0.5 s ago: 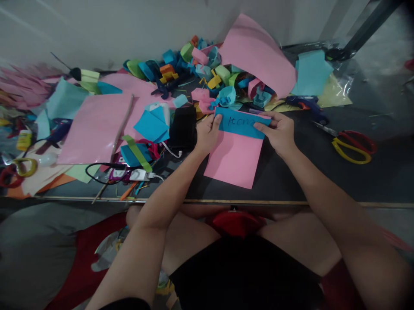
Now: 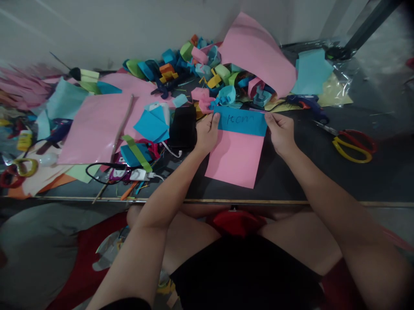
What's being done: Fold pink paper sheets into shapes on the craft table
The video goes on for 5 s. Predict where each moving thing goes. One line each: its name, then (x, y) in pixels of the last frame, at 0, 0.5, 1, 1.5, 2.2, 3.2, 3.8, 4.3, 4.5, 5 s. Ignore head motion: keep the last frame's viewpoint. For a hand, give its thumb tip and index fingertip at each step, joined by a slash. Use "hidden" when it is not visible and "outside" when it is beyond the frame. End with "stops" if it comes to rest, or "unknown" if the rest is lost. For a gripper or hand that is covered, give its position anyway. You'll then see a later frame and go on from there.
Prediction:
pink paper sheet: (236, 150) (234, 149) (236, 146) (241, 156) (234, 159) (244, 123) stops
blue paper strip with writing: (241, 121) (241, 120) (239, 117) (239, 126) (239, 144) (239, 131) stops
left hand: (220, 111)/(213, 128) (220, 110)/(211, 127) (223, 115)/(218, 121) (229, 138)/(228, 122) (233, 135)/(235, 135) (229, 135)/(239, 123) (234, 132)/(234, 126) (233, 129)/(235, 126) (237, 134)/(236, 131) (239, 136)/(237, 132)
right hand: (266, 112)/(263, 126) (253, 122)/(255, 129) (251, 130)/(253, 128) (251, 137)/(251, 135) (260, 126)/(255, 134) (259, 122)/(247, 120) (250, 129)/(247, 130) (248, 130)/(243, 130) (246, 132)/(243, 131) (243, 139)/(245, 137)

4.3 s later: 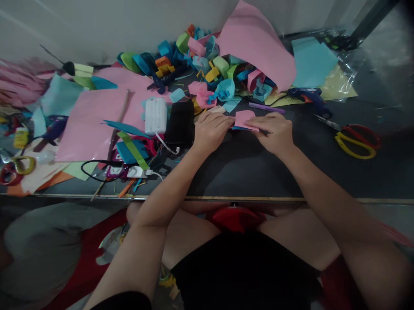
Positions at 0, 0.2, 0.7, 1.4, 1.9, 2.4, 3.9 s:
blue paper strip with writing: (240, 128) (240, 129) (239, 128) (243, 132) (242, 133) (237, 116) (240, 128)
left hand: (231, 124)/(233, 121) (236, 130)/(235, 127) (237, 132)/(236, 128) (238, 133)/(238, 129) (238, 139)/(234, 133) (233, 137)/(239, 132) (238, 147)/(227, 126)
right hand: (247, 126)/(241, 125) (245, 127)/(242, 126) (242, 134)/(244, 132) (246, 132)/(242, 130) (246, 136)/(236, 133) (248, 147)/(232, 143) (246, 134)/(253, 94)

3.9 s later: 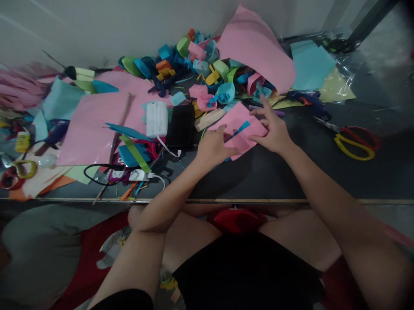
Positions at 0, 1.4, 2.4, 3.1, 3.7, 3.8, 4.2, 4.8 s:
pink paper sheet: (239, 127) (244, 99) (243, 101) stops
left hand: (238, 149)/(227, 128) (226, 124)/(232, 120) (224, 130)/(231, 126) (228, 139)/(232, 132) (223, 137)/(229, 135) (223, 135)/(227, 135) (222, 127)/(223, 129) (229, 130)/(230, 129)
right hand: (247, 136)/(253, 97) (249, 139)/(244, 131) (255, 132)/(246, 131) (254, 133)/(246, 132) (253, 134)/(245, 132) (251, 137)/(245, 132) (252, 131)/(246, 127) (253, 128)/(252, 126)

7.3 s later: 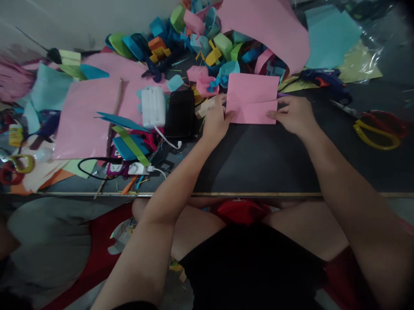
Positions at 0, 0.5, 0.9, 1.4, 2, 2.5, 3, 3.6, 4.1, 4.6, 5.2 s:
pink paper sheet: (252, 99) (252, 100) (252, 100) (251, 99) (250, 97) (252, 99) (247, 104) (246, 107) (249, 117) (247, 107) (248, 109)
left hand: (235, 112)/(231, 94) (230, 111)/(228, 96) (227, 108)/(229, 103) (225, 109)/(228, 104) (252, 143)/(240, 110) (245, 129)/(232, 109) (234, 115)/(231, 107) (228, 105)/(224, 96) (236, 119)/(242, 115) (238, 117)/(241, 112) (244, 122)/(246, 117)
right hand: (263, 112)/(267, 105) (268, 113)/(265, 103) (266, 112)/(255, 110) (264, 113)/(256, 114) (249, 122)/(242, 108) (250, 123)/(250, 104) (251, 114)/(246, 110) (261, 108)/(252, 113) (251, 115)/(239, 105) (257, 115)/(250, 113) (255, 119)/(249, 121)

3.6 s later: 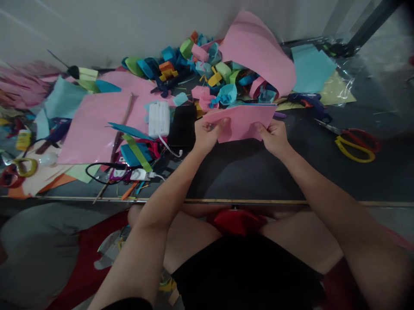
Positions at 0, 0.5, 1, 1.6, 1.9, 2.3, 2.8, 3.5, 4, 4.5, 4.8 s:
pink paper sheet: (242, 122) (245, 131) (243, 122) (244, 124) (244, 125) (244, 124) (242, 125) (238, 132) (238, 126) (235, 130) (234, 127)
left hand: (226, 120)/(224, 112) (233, 132)/(239, 128) (235, 130)/(238, 126) (240, 135)/(242, 131) (242, 139)/(244, 136) (246, 142)/(244, 140) (236, 135)/(241, 131) (238, 147)/(252, 141) (237, 139)/(246, 132) (238, 146)/(251, 142) (238, 143)/(250, 140)
right hand: (254, 124)/(247, 127) (246, 130)/(237, 120) (251, 130)/(246, 127) (250, 133)/(245, 134) (247, 136)/(243, 137) (246, 140)/(242, 141) (248, 136)/(245, 136) (264, 122)/(258, 122) (257, 131)/(252, 124) (260, 121)/(257, 124) (256, 123)/(253, 118)

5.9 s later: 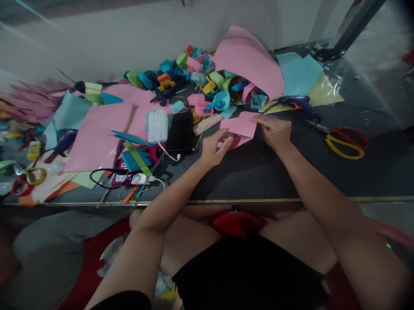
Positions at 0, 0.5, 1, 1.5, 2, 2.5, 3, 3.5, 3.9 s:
pink paper sheet: (238, 127) (241, 131) (233, 130) (233, 125) (235, 126) (236, 131) (241, 130) (237, 120) (246, 99)
blue paper strip with writing: hidden (226, 132) (183, 113) stops
left hand: (229, 135)/(233, 132) (226, 126)/(223, 129) (177, 118)/(162, 109) (238, 146)/(244, 139) (239, 146)/(241, 142) (241, 150)/(245, 145) (237, 143)/(239, 138) (239, 148)/(244, 143) (227, 125)/(206, 103)
right hand: (258, 120)/(249, 119) (257, 122)/(246, 123) (257, 121)/(251, 123) (253, 126)/(245, 128) (242, 140)/(243, 142) (248, 137)/(253, 139) (268, 119)/(268, 123) (256, 118)/(247, 125) (255, 118)/(252, 121)

